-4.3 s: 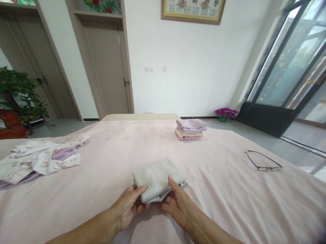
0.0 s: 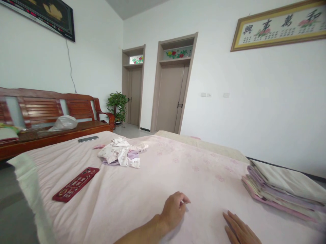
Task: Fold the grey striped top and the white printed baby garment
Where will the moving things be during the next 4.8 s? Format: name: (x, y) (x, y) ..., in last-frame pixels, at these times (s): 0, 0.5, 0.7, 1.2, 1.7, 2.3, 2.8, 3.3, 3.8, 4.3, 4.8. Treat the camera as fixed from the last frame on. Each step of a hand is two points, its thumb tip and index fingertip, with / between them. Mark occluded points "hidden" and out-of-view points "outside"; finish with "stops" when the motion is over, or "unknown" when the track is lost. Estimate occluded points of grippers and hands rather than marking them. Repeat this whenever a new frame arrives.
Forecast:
white printed baby pants: (121, 153) (121, 153) (121, 153) (117, 152) (172, 198) (186, 213) (198, 225) (194, 225) (193, 227) (231, 242) outside
left hand: (181, 205)/(188, 203) (141, 167)/(145, 161) (133, 160)/(133, 153) (127, 152)/(125, 153) (189, 206)/(197, 212) (180, 201)/(185, 200) (198, 224)/(204, 224) outside outside/(219, 238) outside outside

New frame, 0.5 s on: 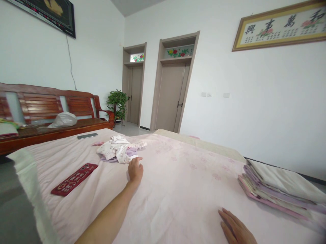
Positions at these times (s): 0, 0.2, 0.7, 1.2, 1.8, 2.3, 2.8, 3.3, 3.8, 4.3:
white printed baby pants: (119, 150) (119, 150) (115, 149) (167, 194) (181, 208) (191, 219) (187, 219) (187, 221) (223, 235) outside
left hand: (139, 164)/(142, 158) (131, 157)/(131, 151) (125, 149)/(123, 150) (184, 202)/(192, 207) (176, 197)/(180, 196) (191, 219)/(197, 219) outside/(213, 241) outside/(212, 232) outside outside

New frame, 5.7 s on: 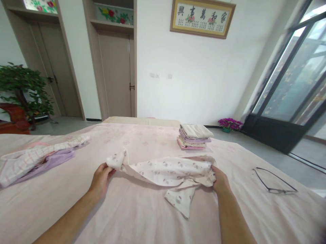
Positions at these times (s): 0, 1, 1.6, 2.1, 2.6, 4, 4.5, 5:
white printed baby pants: (168, 174) (188, 171) (158, 183) (165, 186) (163, 174) (165, 180) (164, 177) (168, 182)
left hand: (115, 166)/(114, 162) (163, 178)/(166, 175) (121, 196)/(122, 196) (135, 175)/(139, 171) unknown
right hand: (208, 165)/(208, 165) (211, 162)/(207, 155) (191, 166)/(185, 157) (199, 165)/(196, 158) (193, 165)/(190, 160) (197, 166)/(196, 165) (192, 157)/(191, 161) unknown

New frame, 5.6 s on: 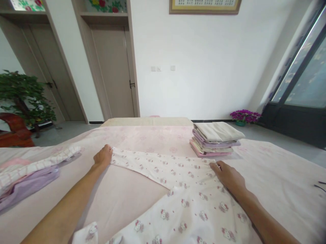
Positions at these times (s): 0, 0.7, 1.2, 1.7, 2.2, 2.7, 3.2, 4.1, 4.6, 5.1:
white printed baby pants: (181, 197) (177, 198) (177, 198) (179, 206) (169, 213) (167, 215) stops
left hand: (112, 149)/(110, 150) (160, 173)/(162, 159) (118, 156)/(116, 151) outside outside outside outside outside outside outside
right hand: (212, 164)/(215, 168) (205, 181)/(199, 167) (205, 180)/(199, 167) (216, 182)/(216, 169) (232, 199)/(230, 186) (233, 200)/(233, 187) (220, 200)/(214, 182) (217, 203)/(210, 186) (213, 207)/(205, 186) (219, 207)/(209, 192)

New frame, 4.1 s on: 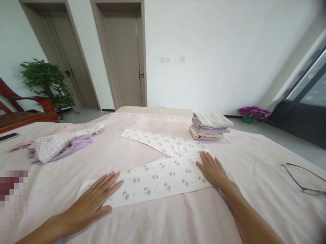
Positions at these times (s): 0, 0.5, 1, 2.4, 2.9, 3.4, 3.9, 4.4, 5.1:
white printed baby pants: (166, 167) (166, 167) (166, 167) (160, 148) (168, 147) (171, 147) (167, 144) (162, 150) (160, 159)
left hand: (111, 209)/(122, 184) (108, 198)/(117, 178) (90, 215)/(104, 193) unknown
right hand: (201, 165)/(199, 157) (196, 166)/(194, 155) (201, 167)/(197, 160) (212, 152)/(211, 153) (200, 141)/(202, 145) (202, 143)/(202, 144) (203, 139)/(205, 142) (211, 141)/(208, 143) (220, 171)/(215, 170)

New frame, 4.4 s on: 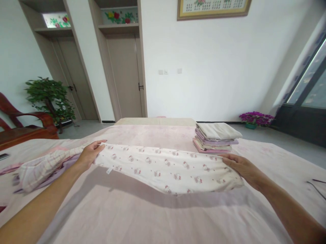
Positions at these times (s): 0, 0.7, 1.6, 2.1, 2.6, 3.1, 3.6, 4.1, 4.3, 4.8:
white printed baby pants: (166, 169) (164, 182) (165, 180) (165, 180) (163, 180) stops
left hand: (107, 146)/(107, 142) (98, 185)/(99, 184) (109, 166)/(109, 167) (108, 165)/(110, 166) (146, 166)/(147, 168) (146, 162)/(146, 163) (149, 169)/(152, 166) (152, 188)/(157, 176) (153, 186)/(157, 176) (186, 177)/(185, 170)
right hand: (222, 158)/(217, 159) (237, 194)/(231, 194) (213, 169)/(212, 171) (214, 167)/(214, 171) (206, 169)/(207, 172) (209, 167)/(209, 169) (212, 168)/(210, 165) (222, 181)/(217, 173) (231, 177)/(227, 171) (228, 180)/(229, 171)

